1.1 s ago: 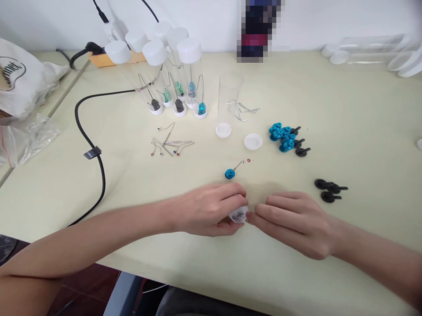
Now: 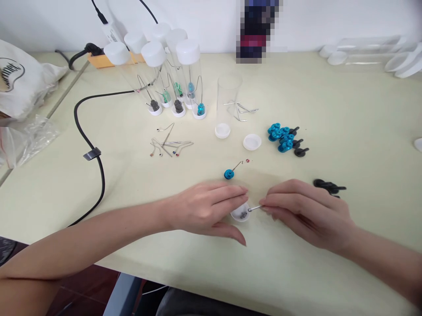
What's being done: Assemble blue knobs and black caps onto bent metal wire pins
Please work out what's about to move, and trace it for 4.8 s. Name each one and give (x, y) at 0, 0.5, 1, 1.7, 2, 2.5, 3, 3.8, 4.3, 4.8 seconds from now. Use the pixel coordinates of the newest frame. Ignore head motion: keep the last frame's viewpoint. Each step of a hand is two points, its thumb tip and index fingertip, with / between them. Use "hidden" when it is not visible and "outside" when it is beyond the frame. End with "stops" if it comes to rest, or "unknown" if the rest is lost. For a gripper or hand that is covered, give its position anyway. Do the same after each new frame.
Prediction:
blue knob with bent wire pin: (229, 174) (230, 174) (227, 174) (234, 176) (235, 176) (235, 177) (233, 177) (236, 177) (237, 184) (237, 184)
thin silver metal tool: (256, 208) (261, 192) (258, 191) (256, 189) (255, 189) (255, 189) (255, 188) (254, 182) (251, 186) (249, 187)
left hand: (244, 237)/(249, 204) (228, 179)/(236, 169) (233, 180)/(229, 177) (239, 182)/(244, 179) (238, 179)/(249, 177) (238, 180)/(245, 180) (239, 185)/(235, 177) (239, 184)/(239, 178) (241, 193)/(236, 185) (244, 195)/(237, 185)
right hand: (271, 203)/(264, 207) (272, 190)/(272, 196) (270, 191)/(269, 196) (268, 189)/(266, 195) (268, 190)/(266, 194) (269, 190)/(266, 195) (269, 190)/(266, 195) (268, 187)/(266, 192) (264, 189)/(262, 195) (265, 191)/(259, 197)

